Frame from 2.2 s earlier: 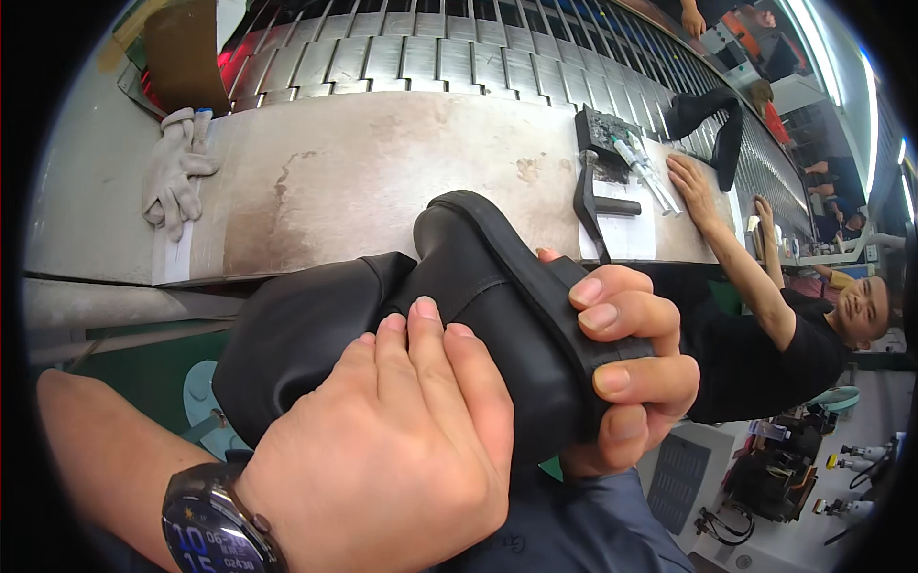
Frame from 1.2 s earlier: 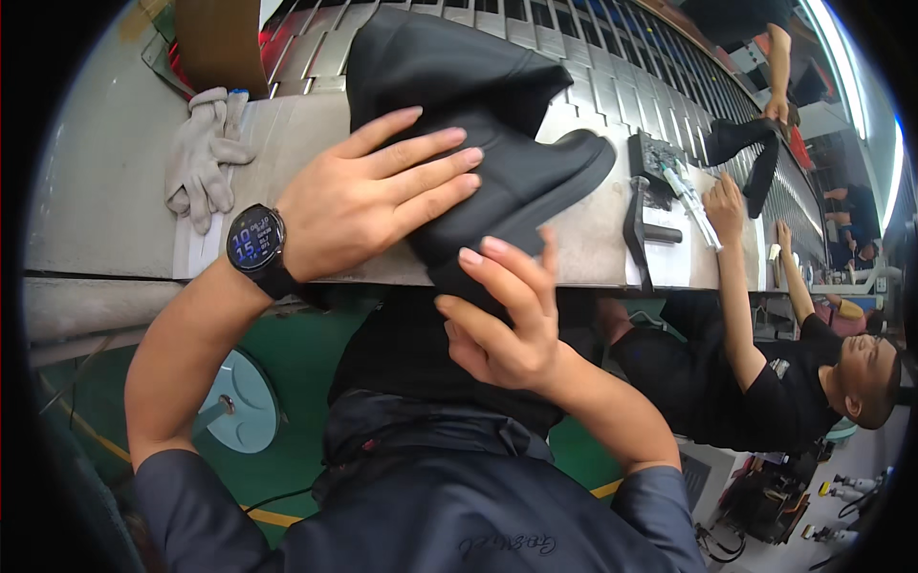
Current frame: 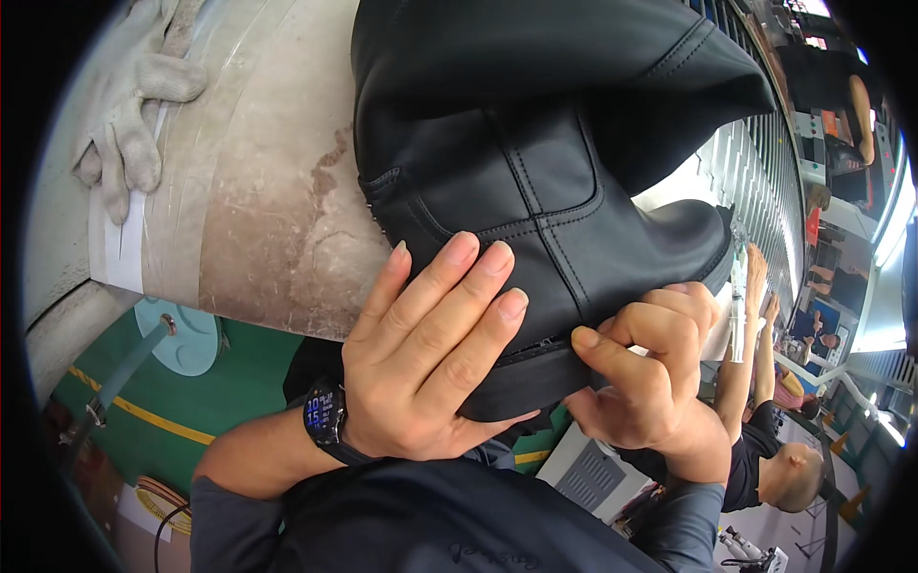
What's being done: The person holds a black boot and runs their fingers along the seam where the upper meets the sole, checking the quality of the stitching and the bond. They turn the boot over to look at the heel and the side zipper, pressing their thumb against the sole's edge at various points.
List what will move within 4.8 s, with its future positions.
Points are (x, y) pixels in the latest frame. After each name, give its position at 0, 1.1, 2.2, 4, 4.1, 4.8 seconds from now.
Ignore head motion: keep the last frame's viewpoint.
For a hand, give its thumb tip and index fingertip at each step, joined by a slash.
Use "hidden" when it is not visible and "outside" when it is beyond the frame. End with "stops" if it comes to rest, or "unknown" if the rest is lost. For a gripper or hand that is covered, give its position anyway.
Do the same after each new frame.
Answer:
black leather boot with side zipper: (524, 179) (524, 171) (533, 171) (520, 170) (522, 170) (536, 149)
left hand: (529, 398)/(508, 278) (531, 385)/(577, 353) (533, 389)/(564, 316) (510, 399)/(552, 345) (513, 396)/(555, 339) (628, 235)/(651, 175)
right hand: (572, 377)/(579, 329) (597, 342)/(620, 307) (598, 332)/(682, 249) (603, 363)/(668, 231) (606, 359)/(672, 228) (635, 289)/(623, 357)

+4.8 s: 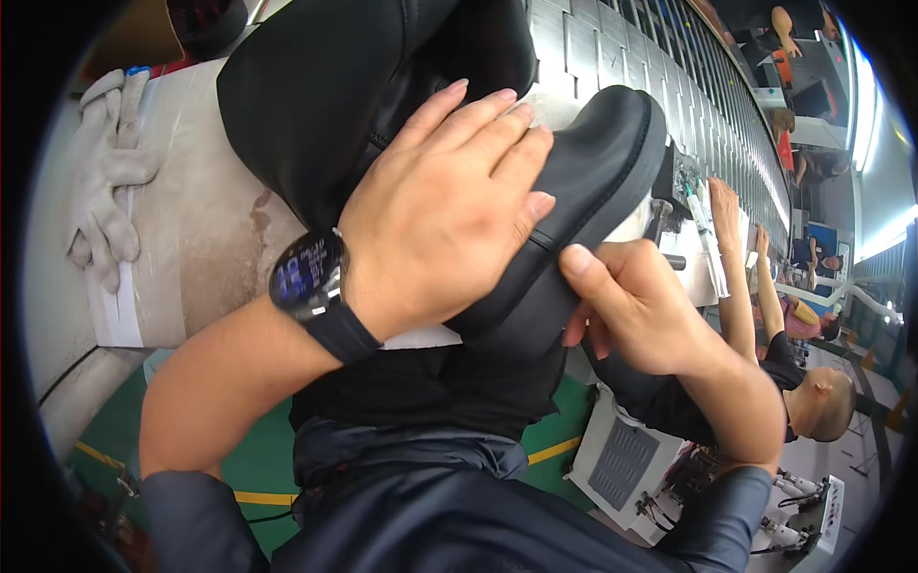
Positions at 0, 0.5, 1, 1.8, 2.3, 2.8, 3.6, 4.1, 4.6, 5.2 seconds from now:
black leather boot with side zipper: (430, 143) (445, 135) (447, 132) (429, 130) (793, 253) (789, 249) (543, 267) (534, 274) (536, 268) (539, 215)
left hand: (537, 194)/(546, 132) (547, 202)/(549, 125) (594, 226)/(582, 114) (372, 232)/(468, 119) (757, 260)/(824, 154) (773, 246)/(839, 183) (568, 301)/(543, 236) (550, 305)/(528, 230) (565, 307)/(543, 231) (475, 372)/(493, 157)
right hand: (562, 244)/(580, 317) (536, 263)/(582, 300) (636, 43)/(586, 68) (600, 76)/(544, 100) (862, 260)/(836, 173) (841, 260)/(827, 188) (639, 348)/(583, 271) (629, 368)/(575, 275) (607, 368)/(587, 275) (546, 309)/(589, 197)

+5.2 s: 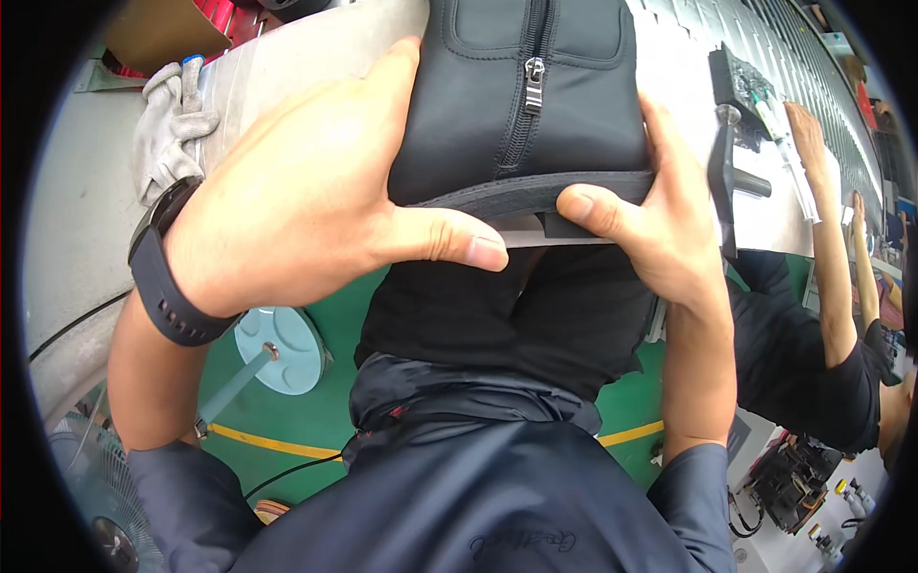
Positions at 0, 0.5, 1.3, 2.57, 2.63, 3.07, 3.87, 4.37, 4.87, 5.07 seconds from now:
black leather boot with side zipper: (524, 86) (526, 97) (573, 141) (557, 295) (556, 294) (555, 304) outside outside stops
left hand: (467, 260)/(455, 41) (454, 229)/(423, 51) (299, 177)/(358, 137) (487, 269)/(297, 72) (475, 260)/(315, 75) (466, 213)/(405, 68) (415, 153)/(402, 123) (414, 162)/(406, 144) (423, 154)/(396, 171) (417, 156)/(391, 173)
right hand: (557, 192)/(608, 84) (550, 206)/(611, 92) (674, 236)/(652, 162) (488, 299)/(499, 296) (492, 292)/(489, 285) (512, 321)/(524, 269) unknown

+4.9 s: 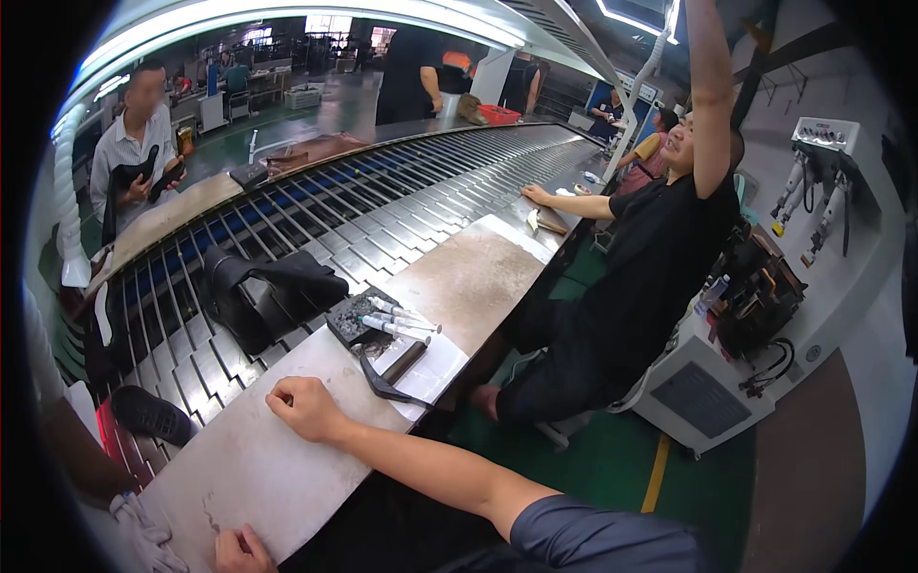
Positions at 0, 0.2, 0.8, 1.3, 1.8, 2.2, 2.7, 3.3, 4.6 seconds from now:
right hand: (270, 394)/(276, 398) (267, 393)/(277, 398) (267, 400)/(284, 407) (275, 400)/(290, 408) (272, 410)/(288, 416) (266, 417)/(283, 423) (264, 420)/(281, 424) (263, 429)/(279, 431) (260, 434)/(275, 435)

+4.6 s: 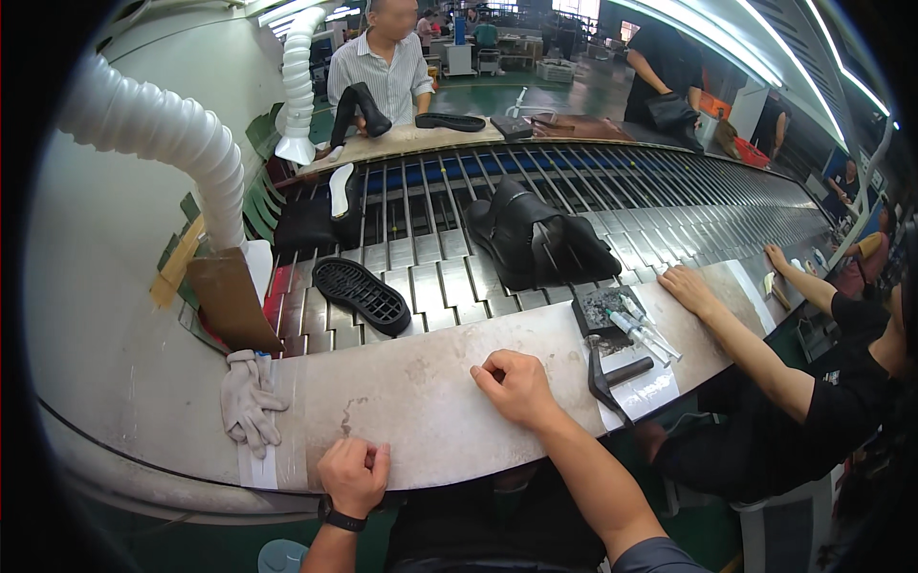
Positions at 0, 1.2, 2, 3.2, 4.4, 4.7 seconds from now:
left hand: (384, 443)/(373, 455) (377, 444)/(365, 454) (373, 443)/(362, 454) (370, 443)/(359, 455) (364, 443)/(352, 453) (383, 471)/(372, 474)

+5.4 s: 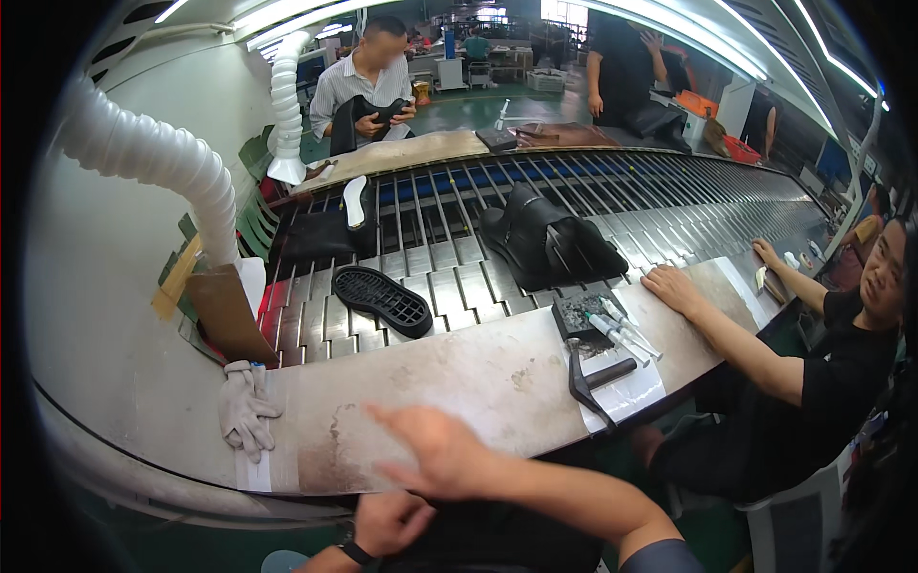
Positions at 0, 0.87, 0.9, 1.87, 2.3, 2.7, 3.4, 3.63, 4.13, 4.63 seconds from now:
left hand: (425, 509)/(420, 504) (369, 460)/(364, 466) (369, 461)/(364, 466) (379, 456)/(370, 462) (373, 453)/(365, 458) stops
right hand: (383, 466)/(365, 401) (436, 199)/(493, 122) (434, 200)/(493, 121) (413, 372)/(413, 366) (409, 369)/(411, 364) (407, 373)/(411, 368) stops

